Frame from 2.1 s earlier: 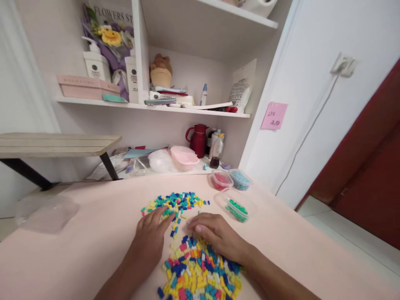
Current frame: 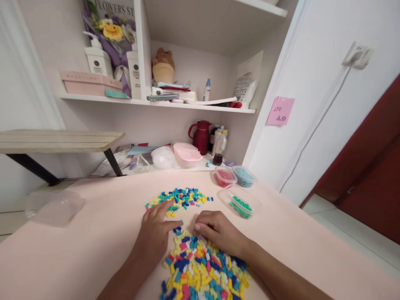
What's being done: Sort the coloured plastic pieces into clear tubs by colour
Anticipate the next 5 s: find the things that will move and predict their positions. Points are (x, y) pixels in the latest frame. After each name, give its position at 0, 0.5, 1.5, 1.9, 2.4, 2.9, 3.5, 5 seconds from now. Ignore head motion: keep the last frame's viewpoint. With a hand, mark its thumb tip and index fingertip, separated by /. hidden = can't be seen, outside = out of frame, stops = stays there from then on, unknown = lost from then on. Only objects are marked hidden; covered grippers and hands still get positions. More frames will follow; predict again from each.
large pile of multicoloured plastic pieces: (201, 271) (201, 271) (201, 271) (201, 271) (201, 271) (192, 275) (180, 260) (186, 255)
left hand: (162, 227)/(182, 224) (149, 214)/(162, 212) (137, 209)/(145, 205) unknown
right hand: (195, 225)/(192, 234) (193, 228)/(184, 223) (218, 200)/(217, 199) (235, 194)/(229, 186) (240, 293)/(215, 219) outside/(202, 237) outside (196, 210)/(185, 206)

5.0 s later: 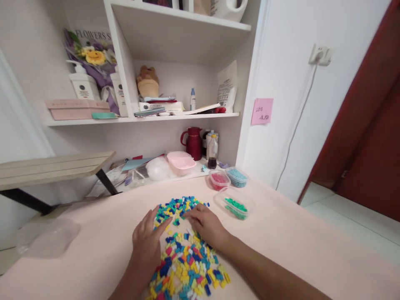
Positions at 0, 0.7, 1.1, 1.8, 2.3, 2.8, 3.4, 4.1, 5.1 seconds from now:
small green plastic piece: hidden (176, 224) (175, 225) (174, 226) (229, 183) hidden hidden hidden hidden
small green plastic piece: hidden hidden hidden hidden hidden hidden hidden (193, 221) (226, 196)
left hand: (153, 239)/(170, 219) (157, 238)/(172, 226) (158, 237)/(171, 238) (144, 235)/(157, 234) (131, 231)/(142, 228) (133, 233)/(142, 225) (159, 232)/(166, 222) (143, 231)/(151, 222) (138, 232)/(148, 224)
right hand: (193, 220)/(182, 217) (191, 228)/(178, 227) (187, 235)/(172, 232) (187, 228)/(175, 232) (234, 182)/(228, 182) (206, 206)/(198, 201) (190, 231)/(182, 220) (199, 222)/(191, 220) (236, 195)/(225, 188)

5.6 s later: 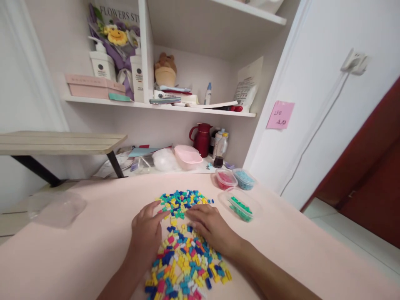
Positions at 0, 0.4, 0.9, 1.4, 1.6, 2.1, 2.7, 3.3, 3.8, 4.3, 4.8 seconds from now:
small green plastic piece: hidden hidden (188, 220) (190, 220) (202, 202) hidden hidden hidden hidden hidden hidden
small green plastic piece: hidden hidden hidden hidden hidden hidden hidden (197, 214) (196, 215) (198, 212) (229, 184)
left hand: (154, 223)/(169, 212) (160, 229)/(178, 221) (159, 226)/(175, 226) (159, 229)/(178, 222) (155, 219)/(168, 212) (153, 215)/(163, 212) (148, 216)/(161, 212) (132, 216)/(142, 209) (143, 215)/(151, 208) stops
right hand: (192, 224)/(184, 218) (193, 218)/(190, 227) (191, 221)/(187, 220) (193, 221)/(188, 222) (208, 204)/(202, 203) (240, 194)/(232, 186) (186, 233)/(176, 225) (201, 214)/(195, 210) (199, 217)/(194, 215) (201, 216)/(201, 215) (232, 186)/(231, 187)

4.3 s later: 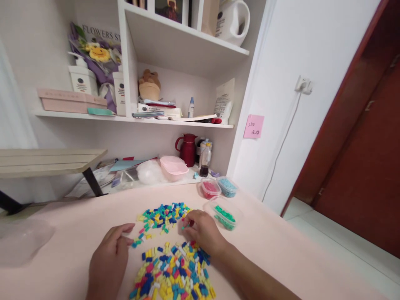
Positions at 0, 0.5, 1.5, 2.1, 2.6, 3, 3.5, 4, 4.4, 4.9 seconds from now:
small green plastic piece: (183, 227) (212, 196) hidden hidden hidden hidden hidden hidden hidden hidden
small green plastic piece: hidden hidden (163, 230) (173, 236) (183, 225) hidden hidden hidden hidden hidden
left hand: (122, 238)/(132, 229) (121, 236)/(130, 228) (122, 242)/(134, 237) (126, 241)/(137, 236) (127, 239)/(136, 235) (121, 236)/(133, 234) (118, 237)/(130, 236) (118, 248)/(132, 247) (129, 244)/(146, 240) (144, 256)/(166, 247)
right hand: (186, 231)/(186, 231) (215, 198)/(213, 199) (174, 237)/(165, 233) (179, 236)/(173, 240) (182, 221)/(180, 227) (201, 202)/(196, 205) (228, 193)/(219, 191) (202, 213)/(193, 213) (188, 232)/(179, 236) (182, 234)/(171, 231)

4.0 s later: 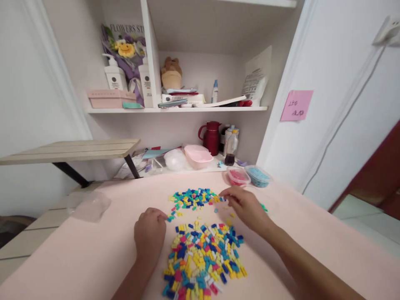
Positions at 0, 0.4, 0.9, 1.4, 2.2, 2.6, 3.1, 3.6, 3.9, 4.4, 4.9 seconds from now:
small green plastic piece: hidden hidden hidden hidden (213, 205) (251, 184) hidden hidden hidden hidden hidden
small green plastic piece: hidden hidden hidden hidden hidden hidden hidden hidden (195, 210) (196, 213) (202, 221)
left hand: (156, 218)/(166, 220) (164, 217)/(177, 216) (177, 228)/(195, 224) (177, 223)/(190, 225) (172, 216)/(182, 218) (169, 214)/(177, 215) (170, 215)/(179, 213) (166, 215)/(175, 211) (164, 215)/(172, 213) stops
right hand: (230, 198)/(221, 197) (215, 214)/(207, 216) (210, 215)/(199, 211) (202, 226)/(196, 225) (216, 205)/(213, 205) (256, 186)/(249, 184) (234, 198)/(220, 192) (206, 221)/(193, 210) (209, 215)/(200, 215) (207, 216)/(197, 211) (207, 219)/(199, 220)

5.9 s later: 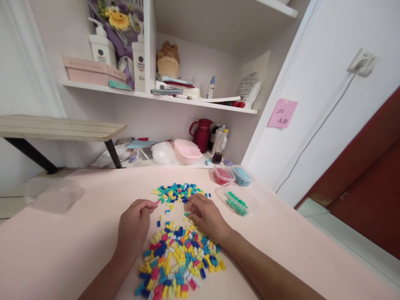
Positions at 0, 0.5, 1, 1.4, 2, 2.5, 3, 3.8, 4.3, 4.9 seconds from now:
small green plastic piece: (186, 214) (197, 202) hidden hidden hidden hidden hidden hidden hidden hidden
left hand: (146, 210)/(156, 208) (146, 209)/(154, 208) (145, 206)/(152, 204) (144, 208)/(152, 206) (145, 208)/(152, 207) (145, 209)/(153, 207) (144, 207)/(152, 205) (144, 208)/(154, 201) (150, 212)/(161, 197) (150, 215)/(164, 200)
right hand: (192, 217)/(188, 213) (201, 202)/(196, 202) (244, 189)/(233, 184) (206, 197)/(199, 184) (206, 197)/(196, 188) (199, 201)/(196, 197) (206, 197)/(204, 196) (202, 199)/(194, 190) (183, 221)/(178, 196) (191, 202)/(182, 198)

